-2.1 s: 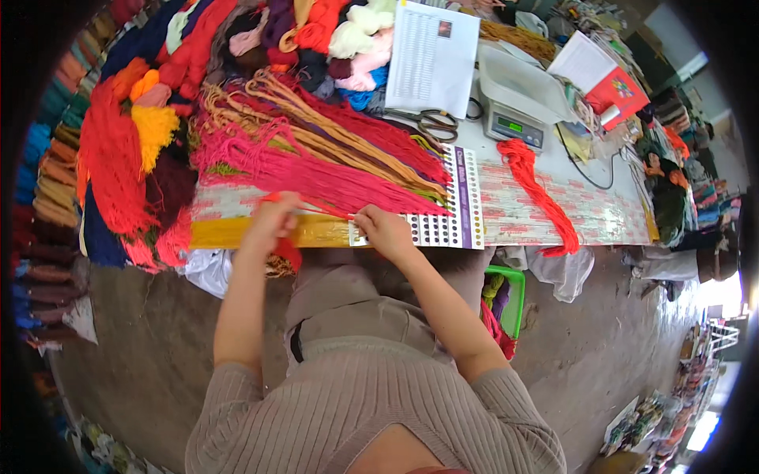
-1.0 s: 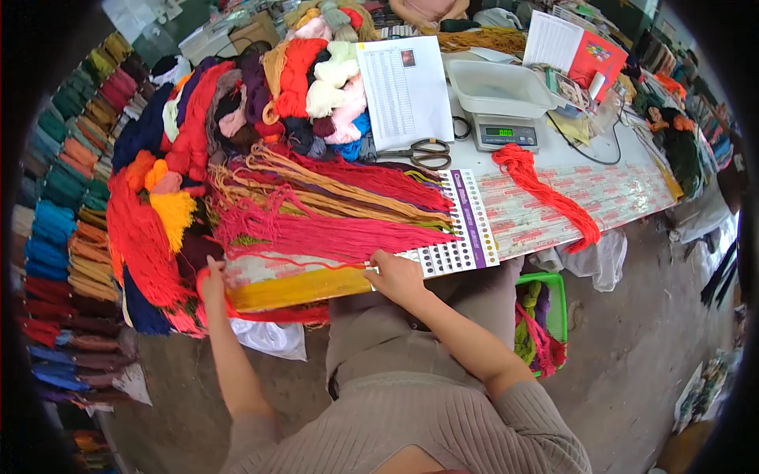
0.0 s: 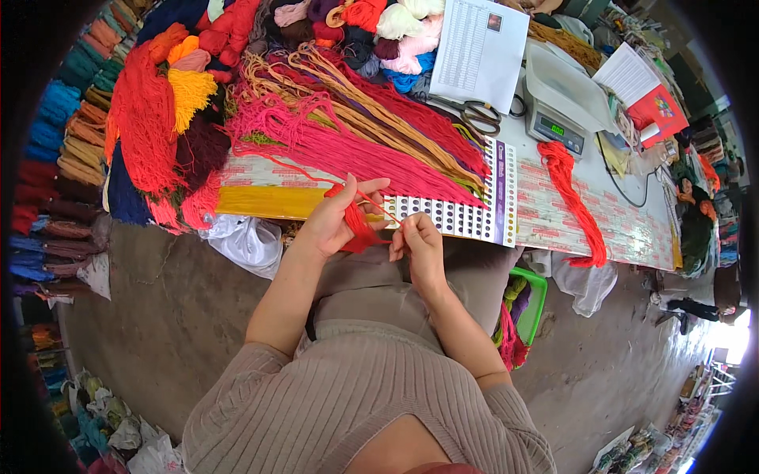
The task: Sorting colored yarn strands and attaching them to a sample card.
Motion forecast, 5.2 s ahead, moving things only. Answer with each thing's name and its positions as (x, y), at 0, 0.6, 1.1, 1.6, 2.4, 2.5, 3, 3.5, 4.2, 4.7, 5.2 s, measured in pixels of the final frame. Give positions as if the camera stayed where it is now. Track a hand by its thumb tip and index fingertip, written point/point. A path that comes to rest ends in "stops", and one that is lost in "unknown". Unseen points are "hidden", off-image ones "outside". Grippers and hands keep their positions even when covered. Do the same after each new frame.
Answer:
red yarn bundle: (356, 223) (350, 220) (348, 220) (260, 235) (359, 233) (363, 230) (376, 196) (358, 217) (325, 218) (371, 234) (374, 240)
red yarn strand: hidden (380, 245) (377, 245) (450, 241) (413, 216) (412, 215) (421, 231) (421, 238) (338, 183) (338, 183) hidden
left hand: (349, 175)/(385, 183) (343, 173)/(376, 183) (339, 172)/(373, 182) (213, 208)/(223, 218) (367, 191)/(389, 202) (375, 190)/(395, 205) (406, 198)/(407, 205) (391, 199)/(404, 196) (338, 196)/(355, 194) (369, 195)/(406, 207) (376, 201)/(410, 213)
right hand: (408, 219)/(402, 231) (407, 217)/(401, 232) (400, 221)/(394, 233) (581, 253)/(570, 248) (413, 204)/(411, 208) (411, 201)/(411, 206) (408, 199)/(411, 203) (411, 199)/(411, 203) (398, 220)/(395, 215) (398, 227)/(393, 234) (392, 237)/(389, 247)

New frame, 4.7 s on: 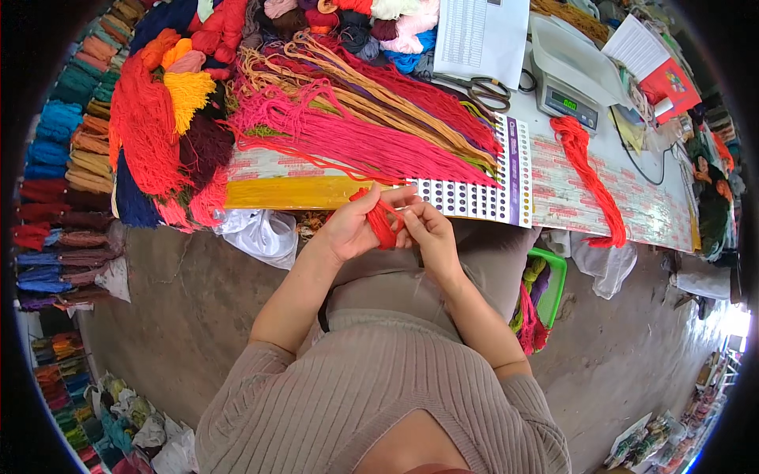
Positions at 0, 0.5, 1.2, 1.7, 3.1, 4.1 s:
red yarn bundle: (379, 222) (383, 227) (359, 210) (258, 148) (346, 212) (387, 195)
red yarn strand: hidden hidden (385, 221) (555, 287) (511, 278) (508, 262)
left hand: (376, 181)/(415, 192) (383, 187)/(420, 198) (355, 170)/(387, 210) (227, 54)/(238, 40) (408, 176)/(418, 188) (415, 177)/(415, 186)
right hand: (408, 213)/(403, 220) (403, 223)/(399, 234) (402, 236)/(405, 237) (641, 345)/(635, 341) (432, 181)/(431, 186) (423, 181)/(433, 180)

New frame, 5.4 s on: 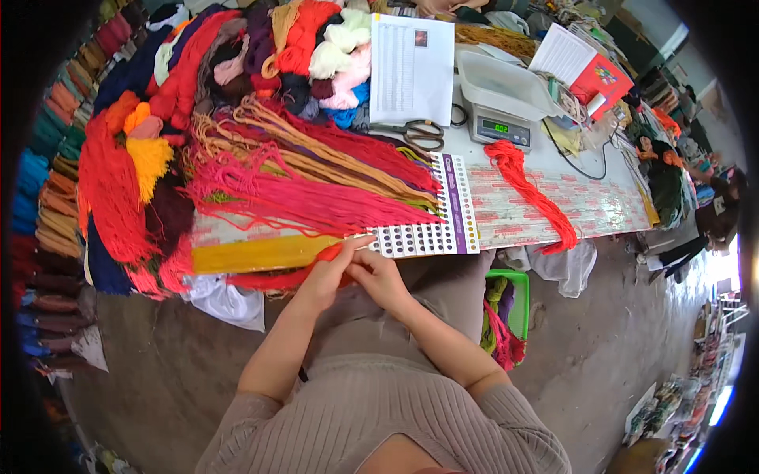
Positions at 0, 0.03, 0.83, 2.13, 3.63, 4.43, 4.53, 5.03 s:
red yarn bundle: (320, 263) (332, 259) (337, 256) (356, 253) (265, 255) (356, 274) (358, 274) (347, 269)
red yarn strand: hidden hidden (358, 272) (462, 269) (331, 228) (315, 225) (315, 225) hidden
left hand: (338, 235)/(360, 235) (352, 237)/(375, 238) (331, 215)/(363, 218) (376, 223)/(385, 233) (257, 195)/(272, 195) (361, 239)/(389, 243) (361, 238)/(389, 242) (341, 228)/(375, 230)
right hand: (355, 260)/(354, 258) (352, 264)/(351, 263) (369, 252)/(364, 262) (397, 224)/(397, 228) (401, 226)/(397, 230) (368, 261)/(366, 266) (371, 262)/(369, 265) (388, 253)/(382, 260)

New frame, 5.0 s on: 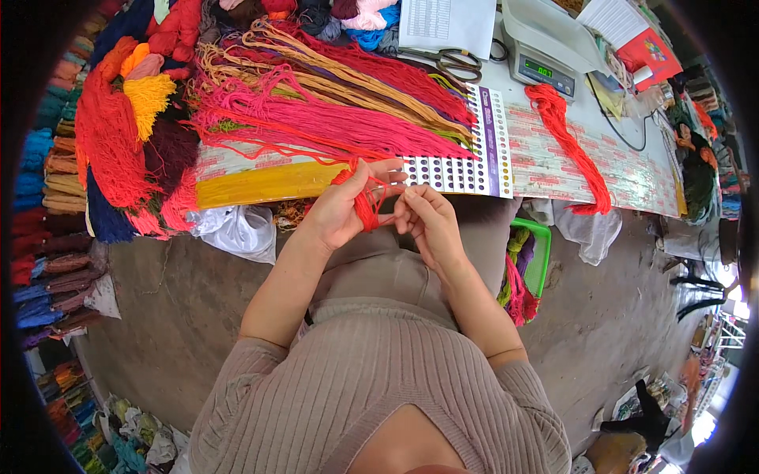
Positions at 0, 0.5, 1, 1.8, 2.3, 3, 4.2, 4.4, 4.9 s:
red yarn bundle: (364, 205) (368, 207) (341, 195) (315, 183) (392, 187) (322, 184) (386, 205) (378, 210) (380, 201)
red yarn strand: hidden (384, 192) (373, 200) (541, 237) (506, 221) (394, 141) hidden hidden hidden
left hand: (360, 159)/(399, 164) (364, 163)/(407, 174) (330, 150)/(371, 165) (311, 134)/(349, 136) (423, 153)/(431, 165) (334, 107)/(349, 102) (387, 160)/(425, 174) (384, 164)/(421, 176) (373, 151)/(413, 161)
right hand: (412, 191)/(405, 198) (389, 200)/(385, 199) (391, 220)/(391, 225) (487, 175)/(492, 163) (437, 160)/(438, 161) (421, 164)/(429, 163) (406, 196)/(400, 200) (401, 196)/(394, 200) (418, 191)/(409, 198)

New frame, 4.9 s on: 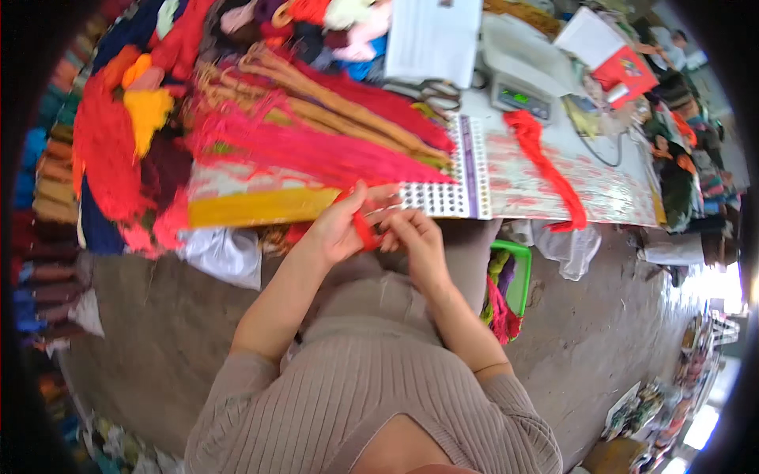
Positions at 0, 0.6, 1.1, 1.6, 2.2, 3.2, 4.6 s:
red yarn bundle: (362, 228) (198, 234) (201, 158) (288, 137) (347, 217) (354, 215) (156, 282)
red yarn strand: hidden (480, 242) (587, 245) (566, 366) (517, 287) (407, 187) (330, 182)
left hand: (355, 181)/(391, 190) (128, 209)/(140, 198) (201, 49)/(206, 33) (263, 23)/(261, 16) (361, 168)/(382, 177) (390, 169)/(394, 175) (105, 213)/(107, 198)
right hand: (396, 218)/(389, 225) (621, 265)/(614, 261) (642, 296)/(634, 297) (601, 371)/(601, 368) (453, 208)/(450, 205) (418, 191)/(423, 193) (416, 192)/(419, 197)

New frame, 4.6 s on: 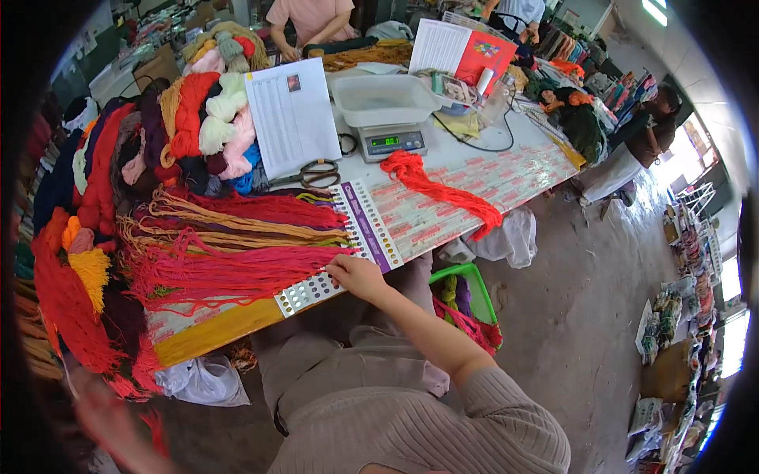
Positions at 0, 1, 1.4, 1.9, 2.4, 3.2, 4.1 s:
red yarn bundle: (154, 429) (276, 332) (263, 350) (169, 392) (261, 318) (308, 304) (214, 327)
red yarn strand: hidden hidden (303, 327) (491, 272) (454, 281) (372, 286) (265, 286)
left hand: (87, 379)/(83, 366) (253, 295)/(285, 284) (232, 309)/(266, 339) (90, 401)/(89, 378) (249, 275)/(278, 272) (324, 270)/(328, 272) (173, 265)/(183, 260)
right hand: (322, 272)/(328, 274) (307, 308)/(305, 315) (335, 309)/(338, 312) (590, 229)/(582, 229) (359, 261)/(357, 256) (331, 262)/(334, 266) (331, 261)/(336, 270)

